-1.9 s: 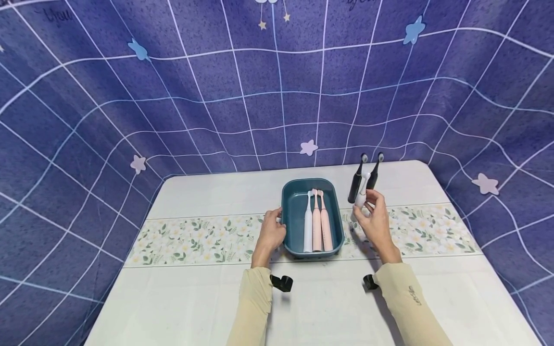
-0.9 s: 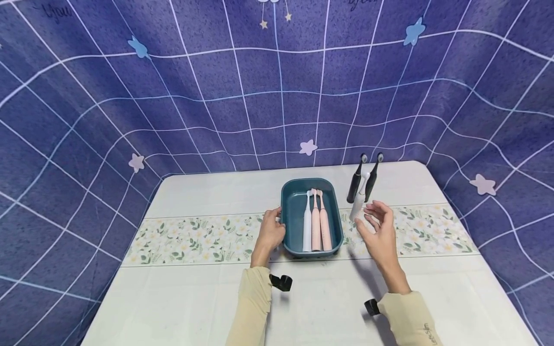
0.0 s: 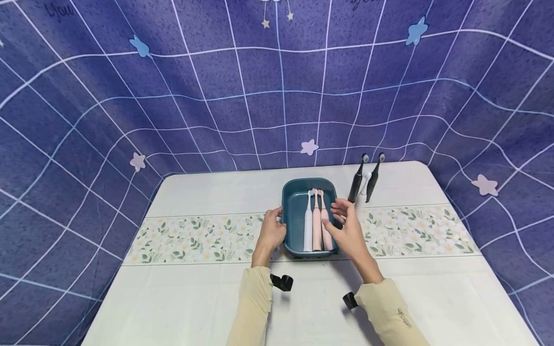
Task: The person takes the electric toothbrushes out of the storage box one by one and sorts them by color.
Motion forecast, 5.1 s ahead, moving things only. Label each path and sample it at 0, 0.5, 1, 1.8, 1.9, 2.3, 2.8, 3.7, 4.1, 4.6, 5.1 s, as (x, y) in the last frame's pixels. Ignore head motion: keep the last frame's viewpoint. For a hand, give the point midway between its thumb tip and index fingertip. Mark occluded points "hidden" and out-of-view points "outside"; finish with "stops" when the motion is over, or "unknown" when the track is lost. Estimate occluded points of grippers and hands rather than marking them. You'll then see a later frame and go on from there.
white electric toothbrush: (308, 223) (308, 223) (308, 223) (304, 221) (302, 221) (299, 221) (296, 223) (295, 221) (297, 216) (303, 210) (309, 207)
right hand: (325, 210) (314, 211) (305, 216) (299, 217) (298, 217) (293, 217) (291, 218) (289, 220) (292, 214) (297, 208) (304, 206)

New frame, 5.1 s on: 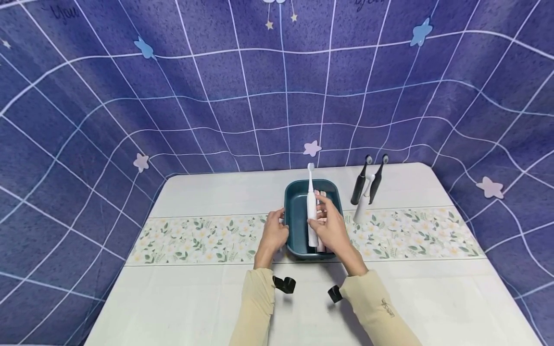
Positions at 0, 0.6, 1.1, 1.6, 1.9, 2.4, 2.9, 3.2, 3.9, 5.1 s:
white electric toothbrush: (312, 209) (325, 210) (338, 210) (357, 211) (364, 213) (374, 213) (379, 209) (380, 205) (378, 203) (375, 204)
right hand: (307, 207) (319, 211) (333, 212) (353, 214) (360, 215) (370, 215) (374, 211) (375, 208) (374, 204) (371, 208)

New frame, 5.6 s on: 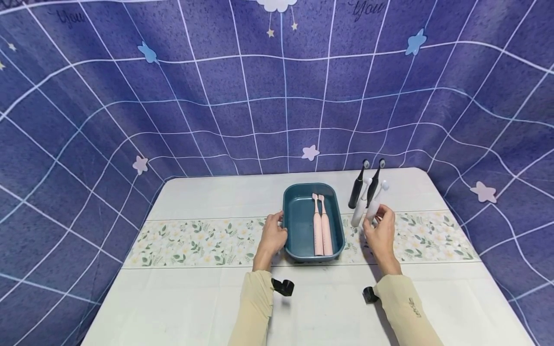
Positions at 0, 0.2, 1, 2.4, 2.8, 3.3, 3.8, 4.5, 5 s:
pink electric toothbrush: (318, 227) (318, 227) (318, 227) (318, 227) (317, 226) (312, 225) (304, 226) (296, 226) (295, 225)
right hand: (368, 213) (368, 213) (370, 220) (318, 216) (313, 220) (307, 222) (298, 224) (294, 223) (292, 223)

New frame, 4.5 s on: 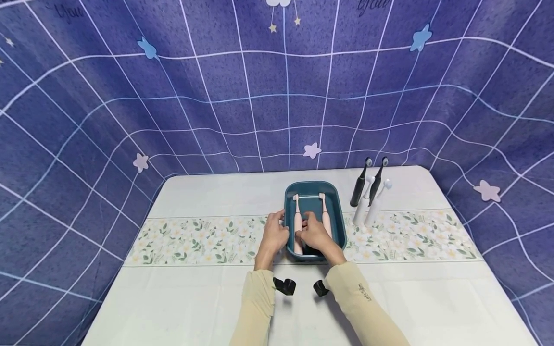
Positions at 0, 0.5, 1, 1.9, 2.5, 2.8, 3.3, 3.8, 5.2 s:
pink electric toothbrush: (298, 225) (297, 223) (295, 222) (299, 217) (311, 209) (323, 207) (346, 207) (361, 211) (363, 220)
right hand: (295, 222) (293, 221) (291, 222) (295, 216) (308, 207) (321, 207) (343, 208) (358, 213) (359, 222)

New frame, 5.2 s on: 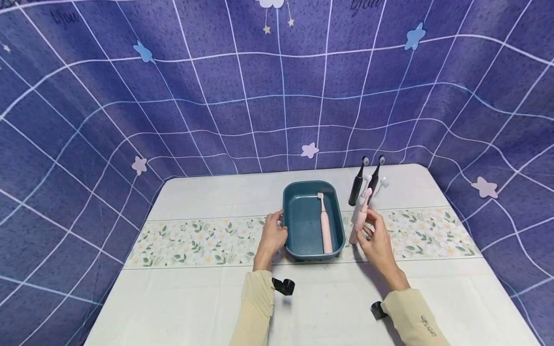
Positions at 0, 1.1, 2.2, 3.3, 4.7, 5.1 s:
pink electric toothbrush: (325, 225) (325, 225) (325, 225) (324, 224) (306, 225) (303, 225)
right hand: (357, 221) (354, 226) (360, 237) (316, 223) (302, 222) (298, 224)

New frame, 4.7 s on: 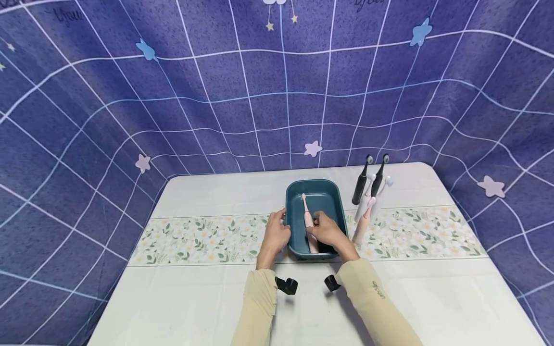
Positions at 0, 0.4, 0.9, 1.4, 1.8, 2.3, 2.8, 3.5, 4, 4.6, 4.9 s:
pink electric toothbrush: (309, 224) (306, 224) (299, 224) (299, 223) (298, 221) (297, 219) (298, 216) (302, 212) (306, 221) (321, 241) (336, 242)
right hand: (305, 220) (301, 223) (296, 224) (294, 222) (292, 219) (291, 218) (292, 212) (296, 209) (300, 219) (317, 240) (330, 243)

